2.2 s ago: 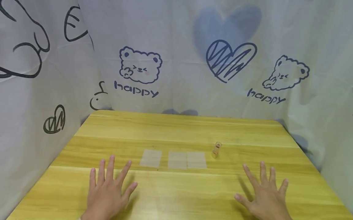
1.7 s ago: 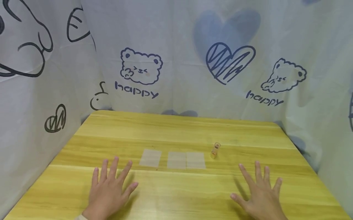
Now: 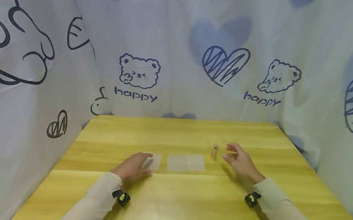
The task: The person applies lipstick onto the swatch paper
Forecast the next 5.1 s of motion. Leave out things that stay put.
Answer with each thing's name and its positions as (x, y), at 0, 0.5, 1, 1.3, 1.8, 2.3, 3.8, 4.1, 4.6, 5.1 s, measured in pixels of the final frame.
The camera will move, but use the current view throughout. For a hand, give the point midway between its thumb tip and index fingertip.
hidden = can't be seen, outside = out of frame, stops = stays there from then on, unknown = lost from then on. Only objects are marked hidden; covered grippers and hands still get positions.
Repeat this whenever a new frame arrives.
red lipstick in a metallic tube: (214, 153) (214, 153) (214, 153) (214, 154) (214, 154) (215, 153) (209, 154) (207, 154) (202, 159) (197, 160)
clear lipstick cap: (216, 148) (216, 148) (216, 148) (216, 149) (215, 148) (217, 147) (206, 149) (203, 149) (195, 156) (190, 158)
left hand: (152, 160) (153, 163) (153, 164) (153, 164) (153, 164) (153, 164) (160, 160) (164, 159) (169, 159) (172, 159)
right hand: (221, 147) (215, 147) (212, 147) (210, 150) (210, 150) (211, 149) (202, 151) (200, 151) (195, 157) (193, 158)

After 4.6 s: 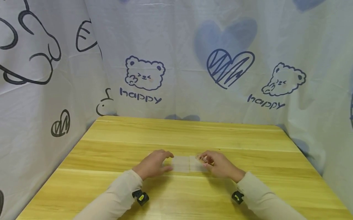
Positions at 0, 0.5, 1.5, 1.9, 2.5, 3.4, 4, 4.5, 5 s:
red lipstick in a metallic tube: (206, 161) (201, 161) (195, 163) (192, 165) (190, 166) (191, 165) (191, 166) (193, 165) (197, 162)
clear lipstick cap: (199, 158) (194, 159) (188, 162) (186, 164) (183, 165) (182, 166) (181, 167) (179, 166) (178, 164)
left hand: (172, 160) (175, 161) (179, 161) (181, 161) (183, 163) (183, 165) (180, 165) (178, 164) (177, 163)
right hand: (199, 159) (197, 160) (193, 161) (191, 163) (189, 165) (187, 165) (189, 165) (192, 163) (195, 160)

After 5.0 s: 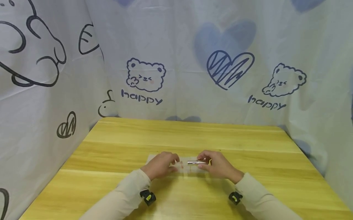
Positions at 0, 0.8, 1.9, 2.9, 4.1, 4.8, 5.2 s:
clear lipstick cap: (178, 165) (175, 166) (176, 177) (177, 184) (176, 187) stops
left hand: (177, 164) (174, 165) (175, 176) (175, 182) (175, 185) (180, 168) (184, 157)

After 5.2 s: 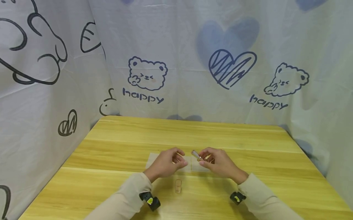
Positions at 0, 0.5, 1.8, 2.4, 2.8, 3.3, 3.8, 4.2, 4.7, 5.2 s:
red lipstick in a metallic tube: (199, 157) (195, 157) (190, 155) (190, 155) (188, 155) (189, 153) stops
left hand: (185, 156) (186, 151) (185, 147) stops
right hand: (197, 157) (194, 156) (190, 155) (189, 153) (190, 152) (189, 152) (189, 151) stops

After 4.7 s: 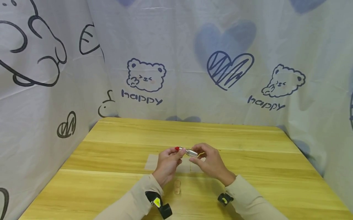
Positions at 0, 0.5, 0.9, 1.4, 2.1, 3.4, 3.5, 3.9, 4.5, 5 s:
red lipstick in a metallic tube: (187, 152) (187, 152) (187, 152) (187, 150) (184, 150) (175, 153) (175, 153) (172, 154) stops
left hand: (182, 147) (182, 147) (182, 148) (174, 151) (159, 157) (158, 161) stops
right hand: (189, 152) (190, 151) (189, 151) (188, 149) (183, 149) (175, 150) (174, 151) (172, 152) (170, 150) (169, 151)

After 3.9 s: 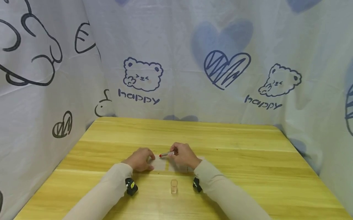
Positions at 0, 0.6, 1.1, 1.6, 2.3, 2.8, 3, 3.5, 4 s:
red lipstick in a metallic tube: (169, 153) (167, 154) (167, 154) (166, 155) (166, 158) (165, 160) (165, 162) (165, 163) (167, 160)
right hand: (169, 152) (167, 150) (165, 151) (165, 152) (165, 155) (164, 157) (164, 158) (164, 160) (167, 155)

